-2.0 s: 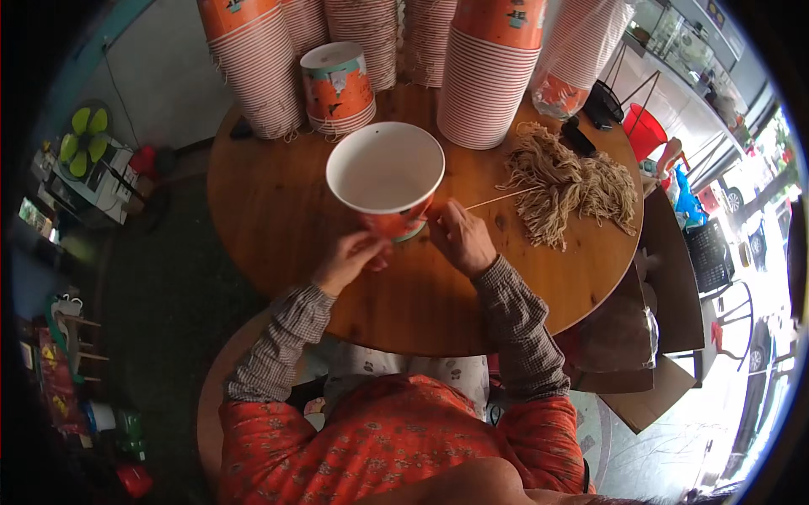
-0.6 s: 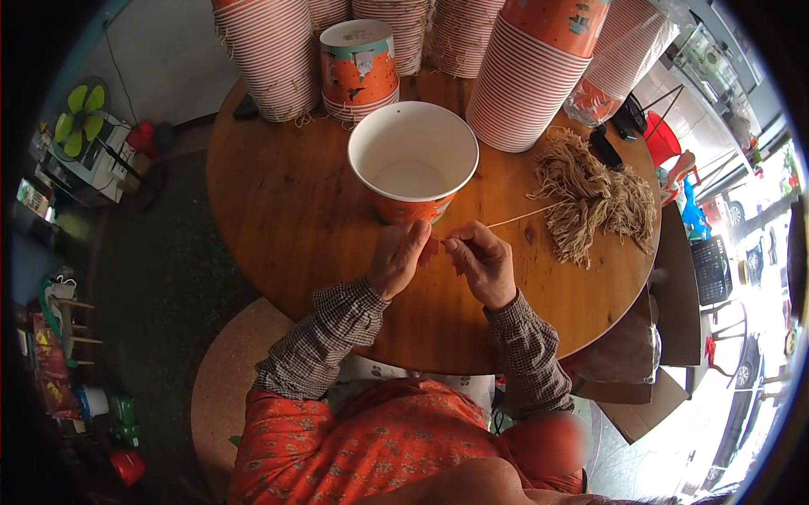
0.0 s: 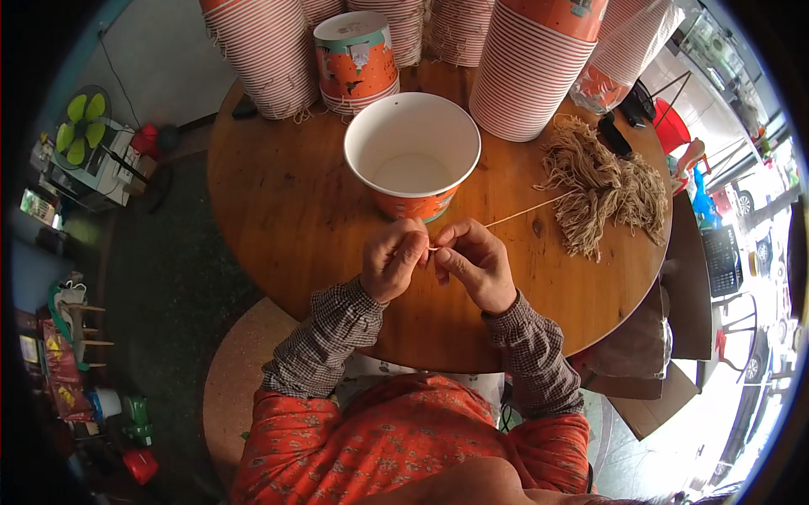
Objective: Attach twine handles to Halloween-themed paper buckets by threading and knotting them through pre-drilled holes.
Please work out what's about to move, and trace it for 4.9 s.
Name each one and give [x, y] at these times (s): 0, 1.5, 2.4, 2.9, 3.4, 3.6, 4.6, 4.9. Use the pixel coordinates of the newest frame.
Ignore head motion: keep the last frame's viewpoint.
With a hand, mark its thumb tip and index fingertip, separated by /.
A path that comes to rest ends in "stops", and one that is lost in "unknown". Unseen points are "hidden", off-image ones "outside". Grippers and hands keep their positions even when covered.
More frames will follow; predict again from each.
orange Halloween paper bucket: [412, 155] [412, 155] [427, 153] [428, 160] [429, 161] [417, 174] [411, 151] [414, 146]
strand of twine: [501, 221] [516, 222] [530, 217] [529, 217] [532, 216] [527, 219] [511, 221] [511, 213]
left hand: [419, 234]/[419, 254] [432, 227]/[433, 225] [421, 212]/[416, 202] [430, 222]/[430, 214] [433, 227]/[438, 216] [441, 231]/[447, 211] [436, 229]/[437, 222] [446, 247]/[450, 236]
right hand: [439, 252]/[440, 242] [449, 238]/[453, 235] [477, 216]/[475, 209] [471, 215]/[475, 209] [465, 217]/[474, 211] [461, 220]/[467, 214] [445, 217]/[450, 217] [452, 213]/[447, 216]

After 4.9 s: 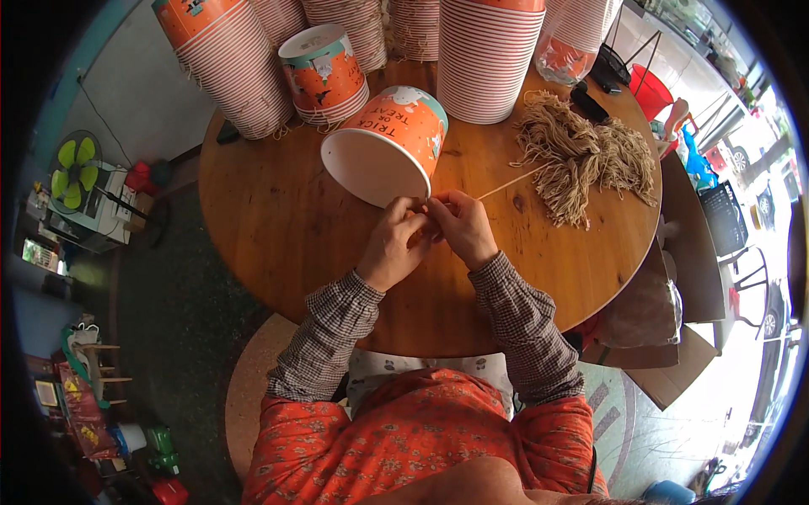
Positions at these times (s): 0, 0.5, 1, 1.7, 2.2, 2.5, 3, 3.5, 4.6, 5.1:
orange Halloween paper bucket: [386, 144] [384, 146] [395, 152] [429, 303] [418, 318] [410, 313] [414, 314] [420, 295] [414, 296] [413, 303]
strand of twine: [488, 193] [481, 193] [487, 188] [420, 195] [409, 212] [403, 209] [397, 214] [407, 196] [407, 202] [401, 213]
left hand: [428, 235]/[430, 223] [418, 215]/[418, 207] [416, 204]/[426, 186] [413, 203]/[417, 200] [392, 212]/[401, 221] [380, 213]/[394, 220] [384, 208]/[398, 223] [400, 200]/[419, 197] [397, 204]/[403, 197] [393, 207]/[394, 202]
right hand: [429, 201]/[426, 205] [431, 208]/[429, 203] [432, 210]/[432, 199] [445, 204]/[432, 188] [418, 203]/[411, 195] [410, 189]/[403, 177] [412, 208]/[402, 197] [415, 176]/[409, 168] [411, 204]/[411, 205] [409, 204]/[411, 205]

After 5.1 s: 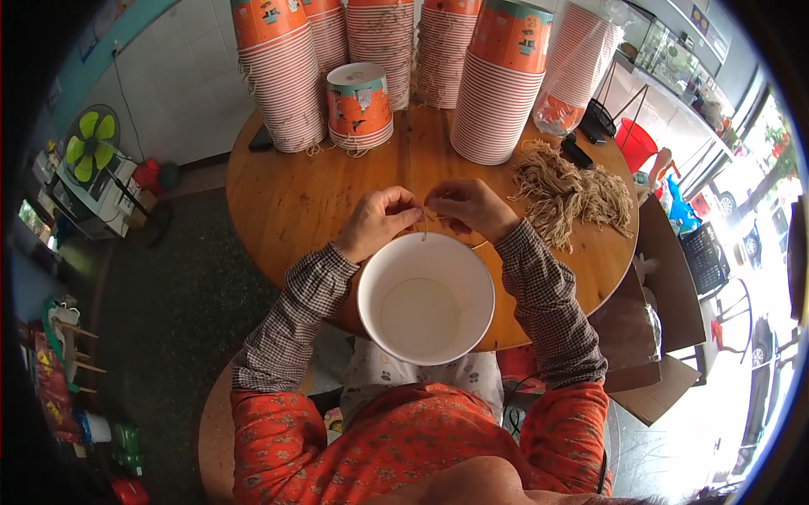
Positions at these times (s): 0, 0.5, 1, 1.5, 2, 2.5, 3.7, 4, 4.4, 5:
orange Halloween paper bucket: [426, 298] [424, 295] [425, 296] [423, 296] [415, 295] [422, 302] [426, 308] [426, 310] [425, 316] [424, 319]
strand of twine: [425, 218] [422, 220] [424, 217] [420, 221] [411, 220] [419, 222] [419, 232] [421, 229] [422, 236] [429, 231]
left hand: [419, 213]/[419, 211] [410, 205]/[415, 207] [413, 211]/[418, 206] [416, 212]/[418, 208] [401, 207]/[410, 213] [404, 208]/[414, 209] [411, 216]/[412, 211] [415, 220]/[412, 215] [418, 226]/[415, 220] [423, 223]/[420, 218]
right hand: [433, 210]/[432, 214] [434, 223]/[433, 212] [430, 212]/[427, 208] [428, 201]/[427, 206] [421, 215]/[420, 216] [423, 214]/[423, 210] [427, 225]/[426, 220] [428, 219]/[424, 216] [425, 232]/[424, 228] [435, 228]/[435, 223]

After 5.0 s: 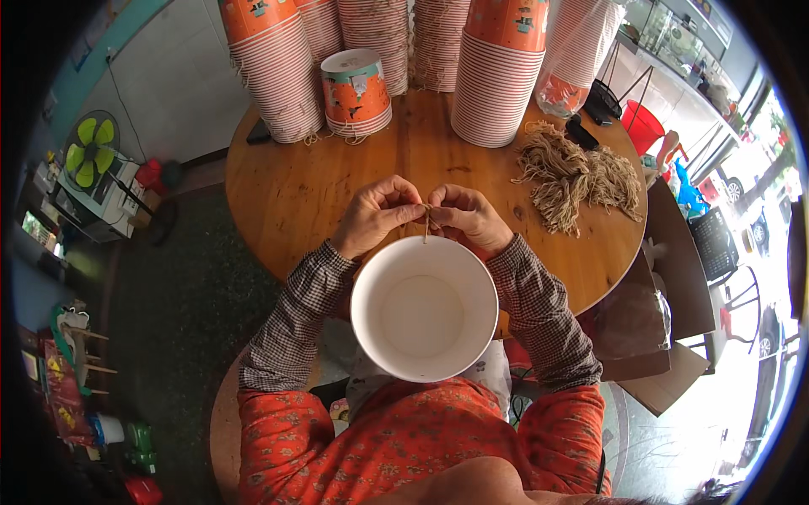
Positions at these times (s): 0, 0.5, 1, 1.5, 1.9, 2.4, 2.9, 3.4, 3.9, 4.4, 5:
strand of twine: [427, 217] [430, 215] [432, 210] [428, 217] [432, 212] [423, 219] [423, 219] [429, 213] [444, 212] [433, 212] [431, 215]
right hand: [434, 214]/[434, 208] [439, 205]/[441, 198] [440, 199]/[444, 194] [439, 207]/[433, 199] [445, 215]/[439, 198] [432, 220]/[431, 211] [430, 218]/[424, 208] [443, 212]/[440, 208] [464, 181]/[454, 185] [443, 209]/[439, 202] [441, 208]/[437, 214]

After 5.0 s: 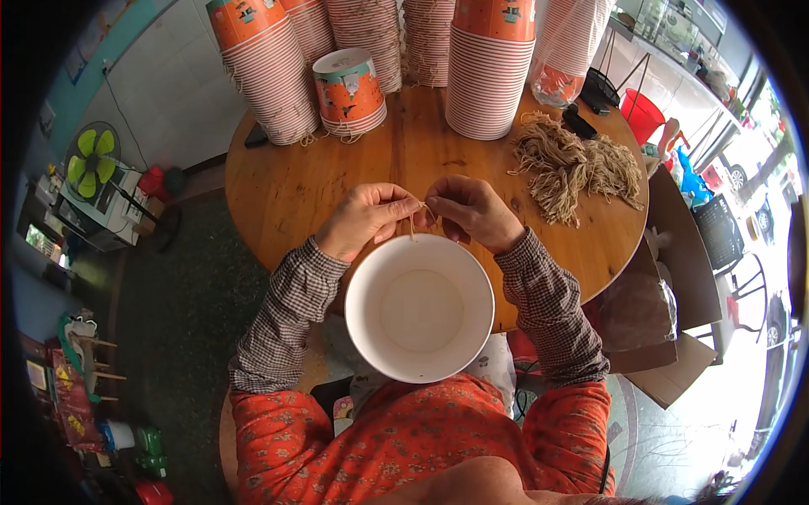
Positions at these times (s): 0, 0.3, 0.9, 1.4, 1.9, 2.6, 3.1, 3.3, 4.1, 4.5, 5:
orange Halloween paper bucket: [420, 307] [418, 303] [422, 304] [421, 299] [422, 299] [426, 280] [439, 286] [442, 292] [382, 185] stops
strand of twine: [421, 210] [416, 207] [418, 213] [424, 205] [426, 207] [442, 194] [463, 195] [481, 193] [447, 204] [428, 196] [426, 197]
left hand: [410, 198]/[413, 209] [411, 198]/[416, 206] [418, 199]/[420, 208] [414, 199]/[414, 207] [411, 196]/[411, 206] [433, 186]/[433, 191] [444, 203]/[439, 201] [434, 221]/[429, 220] [413, 203]/[423, 202] [452, 249]/[469, 268] [470, 265]/[469, 273]
right hand: [431, 202]/[427, 208] [426, 202]/[420, 197] [431, 212]/[429, 204] [438, 212]/[438, 206] [440, 208]/[436, 210] [456, 182]/[456, 192] [473, 163]/[469, 157] [505, 133]/[504, 129] [519, 198]/[507, 194] [502, 206]/[491, 203] [498, 230]/[489, 226]

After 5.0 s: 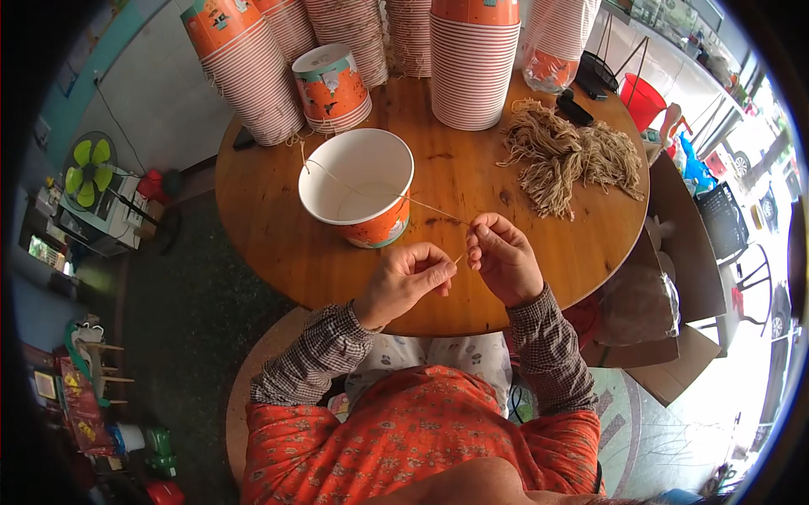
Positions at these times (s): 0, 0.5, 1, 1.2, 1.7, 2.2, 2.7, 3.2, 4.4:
orange Halloween paper bucket: [359, 187] [359, 187] [359, 187] [363, 182] [367, 184] [373, 183] [368, 184] [365, 184] [413, 182]
strand of twine: [404, 197] [400, 197] [404, 178] [410, 149] [388, 130] [398, 134] [383, 170] [409, 146] [455, 149]
left hand: [451, 267]/[451, 274] [432, 265]/[427, 259] [393, 201]/[387, 182] [379, 219]/[375, 200] [366, 212]/[366, 195] [379, 214]/[381, 196] [400, 179]/[404, 167] [396, 164]/[395, 166] [448, 166]/[456, 164]
right hand: [482, 228]/[473, 225] [443, 265]/[443, 254] [454, 150]/[453, 150] [499, 132]/[494, 133] [416, 179]/[412, 177] [415, 180]/[416, 181] [415, 180]/[418, 179] [429, 174]/[433, 172] [479, 156]/[475, 130]

